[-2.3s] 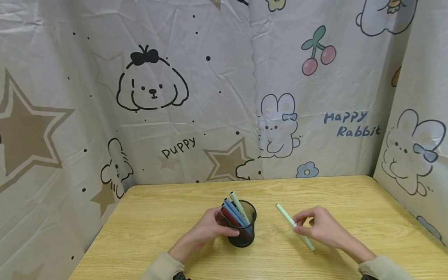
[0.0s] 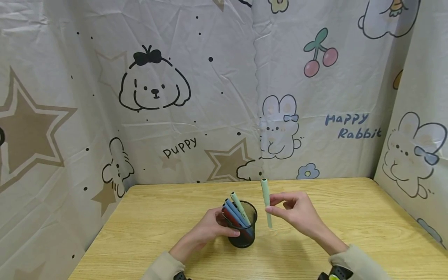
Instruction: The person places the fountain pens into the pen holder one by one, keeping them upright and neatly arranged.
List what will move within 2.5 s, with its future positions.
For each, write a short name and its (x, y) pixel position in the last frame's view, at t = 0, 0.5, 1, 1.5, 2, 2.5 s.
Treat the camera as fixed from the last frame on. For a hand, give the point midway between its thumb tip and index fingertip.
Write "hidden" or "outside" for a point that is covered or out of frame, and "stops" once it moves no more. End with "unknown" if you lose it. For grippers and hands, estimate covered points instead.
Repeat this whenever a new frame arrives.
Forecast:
light green pen: (267, 203) (260, 195) (251, 197) (249, 202) (249, 205) (245, 211)
right hand: (264, 204) (256, 196) (248, 196) (245, 200) (245, 203) (248, 203)

